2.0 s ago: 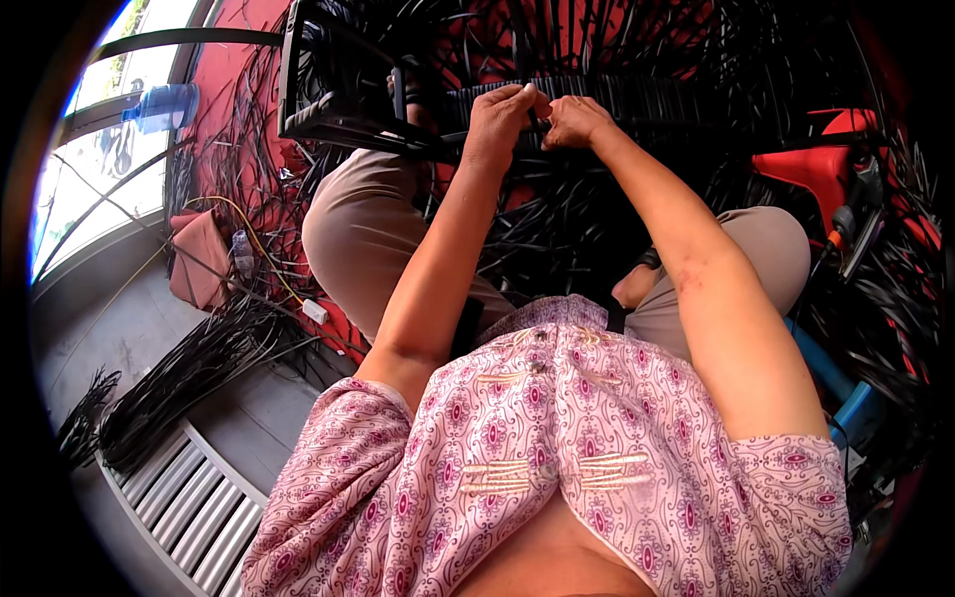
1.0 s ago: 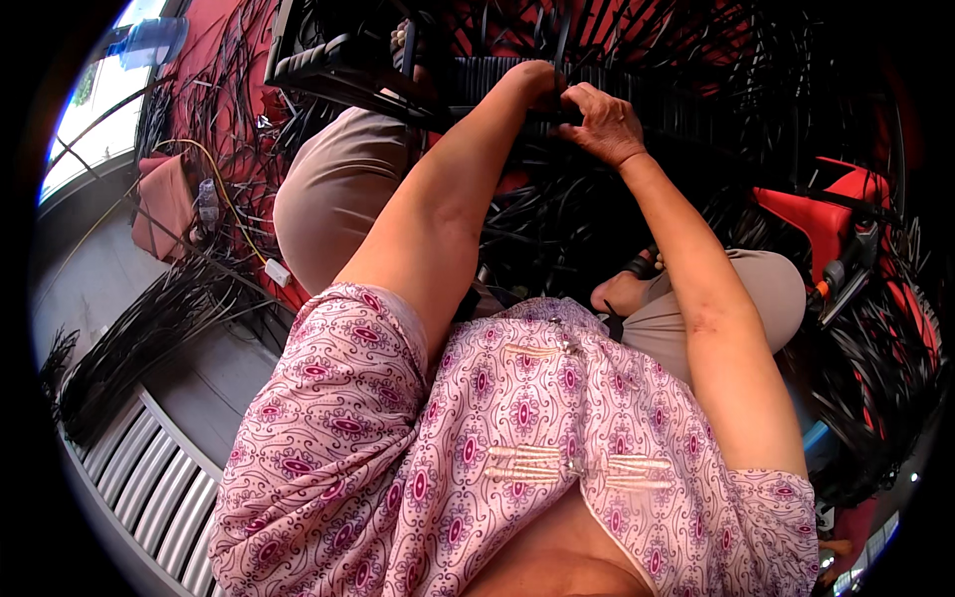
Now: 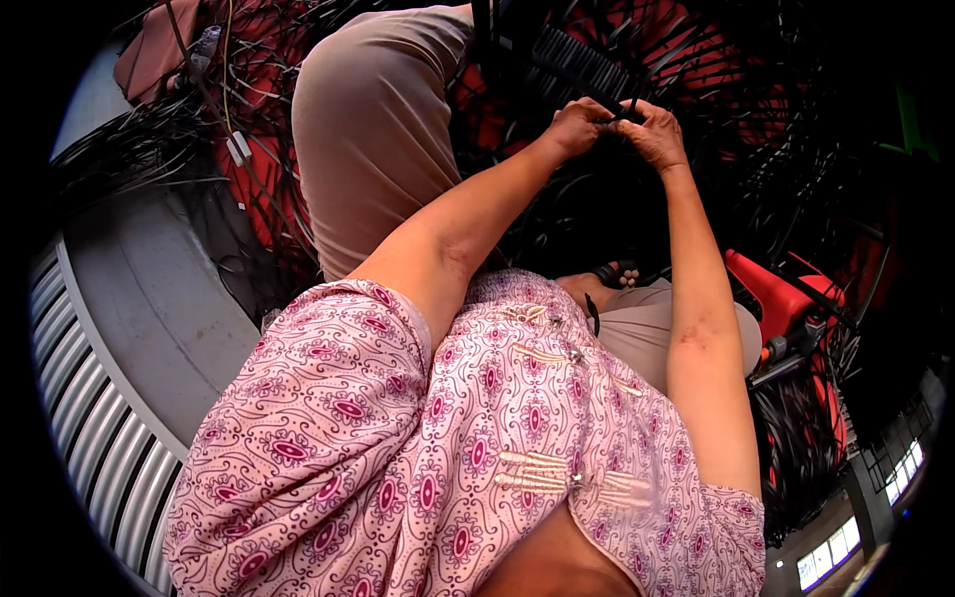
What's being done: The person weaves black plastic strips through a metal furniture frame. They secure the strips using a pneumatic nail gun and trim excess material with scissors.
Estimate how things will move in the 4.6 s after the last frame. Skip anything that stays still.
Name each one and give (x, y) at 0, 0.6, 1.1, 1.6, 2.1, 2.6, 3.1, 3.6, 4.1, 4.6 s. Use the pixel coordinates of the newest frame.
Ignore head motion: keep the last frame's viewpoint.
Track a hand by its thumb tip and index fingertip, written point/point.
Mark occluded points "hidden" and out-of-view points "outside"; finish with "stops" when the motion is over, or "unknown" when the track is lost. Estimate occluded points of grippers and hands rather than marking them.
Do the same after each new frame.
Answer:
black metal furniture frame: (642, 82) (653, 86) (658, 92) (660, 96) (649, 83) (657, 86) (655, 85) (644, 82) (649, 75) (652, 78)
black plastic strip: (615, 116) (623, 115) (636, 94) (629, 105) (626, 108) (625, 108) (634, 94) (627, 93) (618, 101) (623, 102)
left hand: (613, 131)/(610, 117) (616, 123)/(607, 126) (623, 94)/(623, 87) (617, 101)/(599, 81) (592, 115)/(582, 118) (612, 113)/(599, 112) (622, 92)/(611, 80) (632, 57)/(606, 57) (601, 115)/(594, 116) (607, 105)/(593, 112)

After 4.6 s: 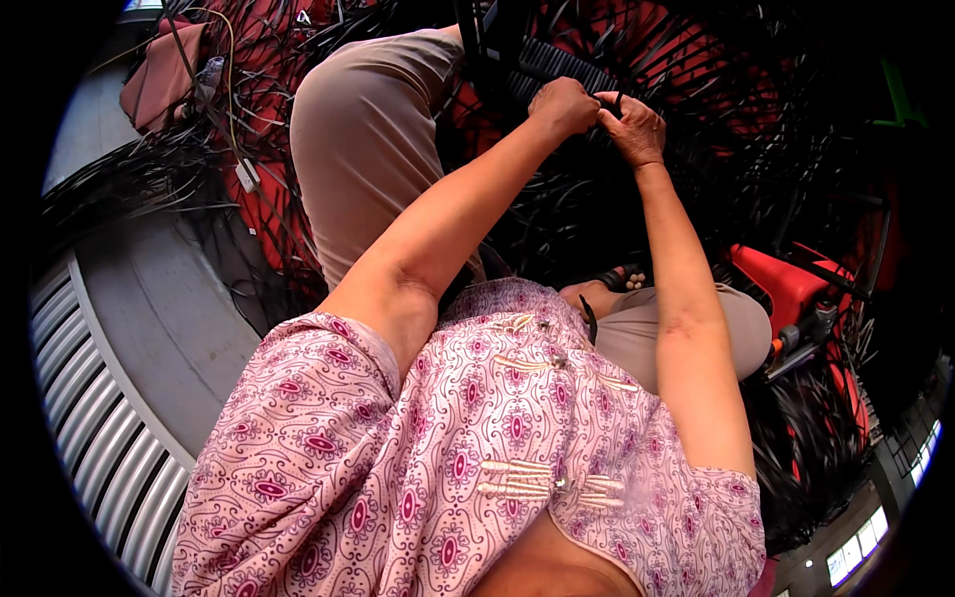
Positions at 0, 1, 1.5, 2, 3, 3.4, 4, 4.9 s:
black metal furniture frame: (634, 78) (641, 84) (648, 94) (683, 110) (678, 114) (678, 107) (669, 98) (670, 98)
gray pneumatic nail gun: (809, 328) (809, 328) (809, 328) (809, 328) (823, 360) (865, 297) (659, 150) (649, 146)
black plastic strip: (609, 104) (631, 72) (656, 74) (637, 75) (632, 76) (638, 73) (646, 76) (644, 79)
left hand: (594, 109)/(581, 117) (618, 68)/(620, 65) (649, 73)/(641, 63) (638, 71)/(633, 68) (633, 70)/(628, 65) (639, 71)/(633, 64) (642, 75)/(640, 66) (643, 77)/(641, 68)
right hand: (596, 111)/(602, 96) (645, 68)/(646, 77) (664, 65)/(667, 69) (801, 146)/(807, 142) (824, 350)/(825, 352) (838, 289)/(839, 297) (621, 172)/(640, 165) (620, 161)/(634, 160)

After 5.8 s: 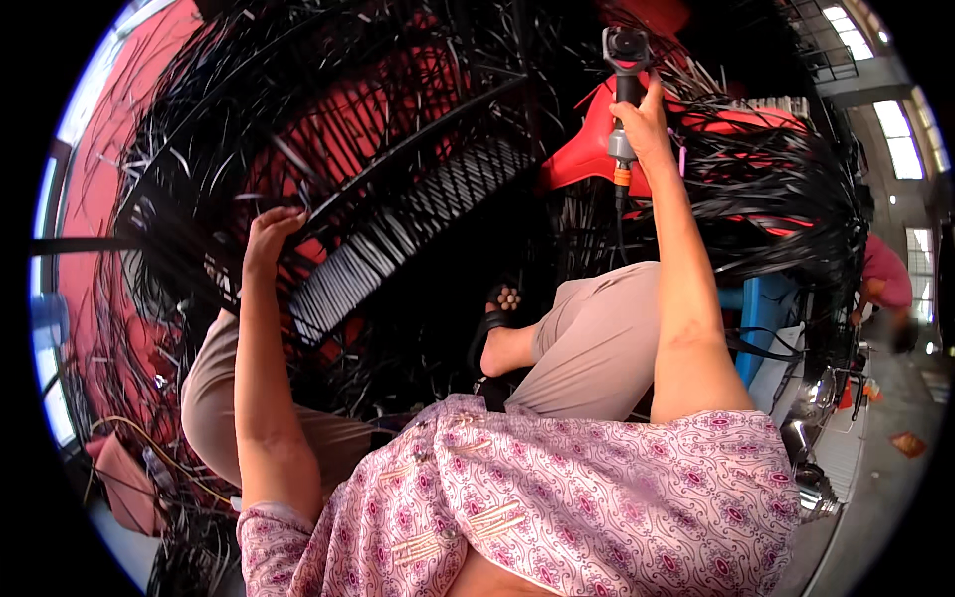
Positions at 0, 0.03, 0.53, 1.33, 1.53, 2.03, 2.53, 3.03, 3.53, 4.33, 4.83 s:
black metal furniture frame: (358, 176) (359, 168) (373, 165) (362, 177) (356, 190) (356, 188) (348, 184) (345, 182) (344, 178) (370, 187) (357, 203)
gray pneumatic nail gun: (627, 82) (632, 90) (642, 121) stops
pink-handled scissors: (682, 158) (682, 158) (696, 139) (719, 105) (693, 81) (423, 372) (388, 404) (385, 245) (347, 198) (537, 85) (676, 155)
left hand: (300, 220)/(300, 221) (301, 220)/(301, 220) (297, 226)/(297, 226) (288, 222)/(290, 225) (279, 198)/(295, 204) (315, 210)/(312, 215) (308, 192)/(311, 215) (275, 178)/(309, 198) (271, 177)/(311, 194) (324, 222)/(323, 233) (302, 213)/(311, 228)
right hand: (614, 104)/(644, 72) (621, 109)/(650, 78) (673, 130)/(681, 131) (714, 123)/(716, 125) (705, 108)/(700, 99) (437, 381)/(425, 376) (405, 435)/(376, 418) (370, 292)/(362, 242) (357, 215)/(337, 185) (494, 100)/(541, 60) (683, 104)/(717, 113)

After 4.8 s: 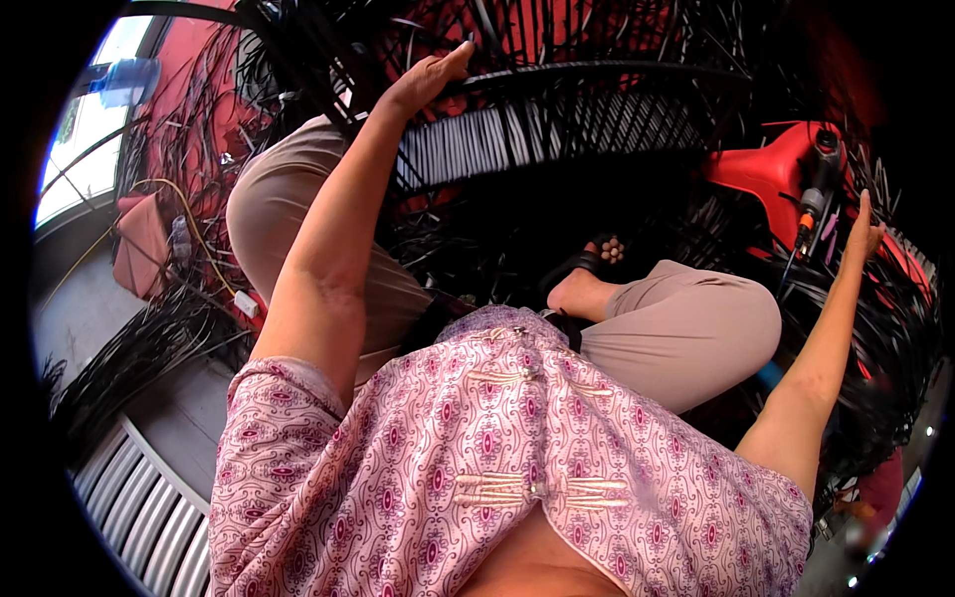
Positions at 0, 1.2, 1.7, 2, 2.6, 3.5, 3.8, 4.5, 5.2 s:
black metal furniture frame: (530, 75) (533, 83) (529, 95) (533, 96) (552, 61) (551, 103) (570, 118) (508, 231) (493, 251)
left hand: (469, 53)/(468, 74) (453, 38)/(476, 64) (467, 59)/(480, 82) (467, 53)/(481, 81) (515, 144)/(491, 143) (513, 202)/(502, 185) (509, 192)/(494, 182) (464, 318)/(453, 299) (469, 219)/(462, 172)
right hand: (861, 192)/(880, 223) (724, 377)/(741, 370) (687, 383)/(687, 371) (671, 379)/(666, 365) (628, 226)/(620, 210) outside/(466, 1) outside/(511, 22) (523, 130)/(499, 152) (463, 339)/(454, 340)

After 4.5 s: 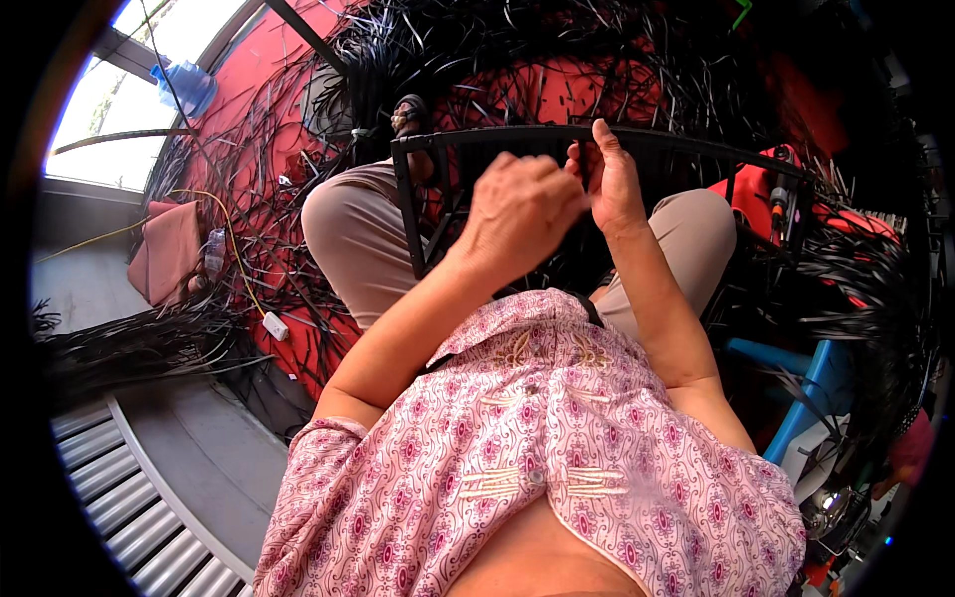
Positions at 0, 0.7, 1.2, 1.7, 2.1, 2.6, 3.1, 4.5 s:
black metal furniture frame: (589, 187) (588, 186) (588, 188) (609, 186) (587, 177) (590, 166) (578, 174) (576, 187)
long black plastic strip: hidden (586, 191) (766, 214) (656, 162) (583, 139) (582, 143) (571, 128) (571, 171)
left hand: (582, 209)/(573, 200) (572, 169)/(574, 136) (581, 161)/(574, 139) (590, 141)/(578, 138) (587, 140)/(574, 144) (580, 139)/(564, 145) (570, 124)/(557, 132) (576, 184)/(581, 196)
right hand: (602, 121)/(583, 140) (585, 217)/(571, 234) (895, 477)/(908, 448) unknown

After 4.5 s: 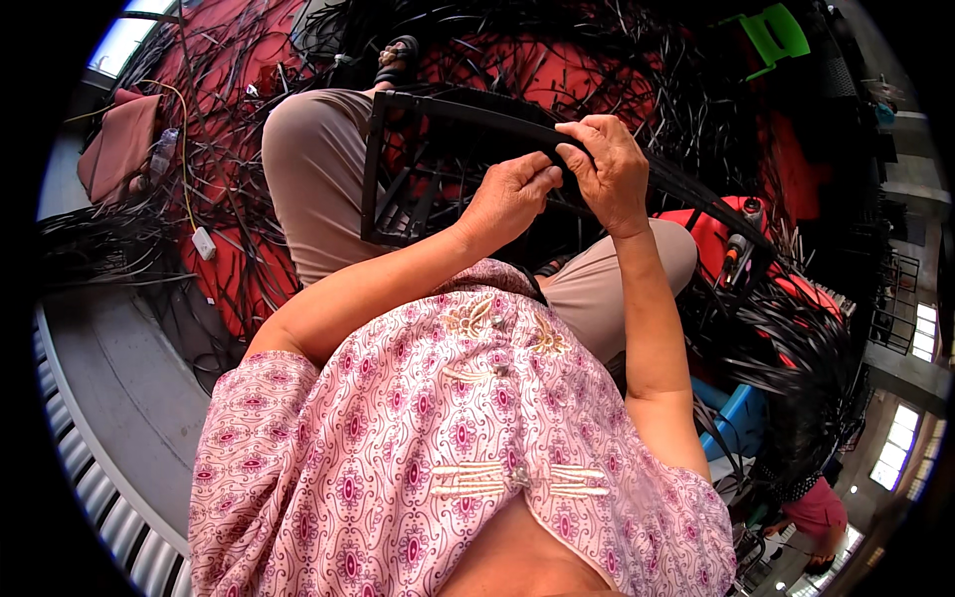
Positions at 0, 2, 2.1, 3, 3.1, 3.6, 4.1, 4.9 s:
long black plastic strip: (558, 158) (196, 140) (232, 164) (545, 122) (546, 125) (540, 140) (467, 117) (182, 123)
right hand: (563, 146)/(562, 126) (550, 139)/(562, 127) (557, 133)/(567, 130) (557, 124)/(562, 134) (557, 128)/(565, 129) (555, 152)/(558, 127) (559, 157)/(562, 127) (546, 146)/(552, 122)

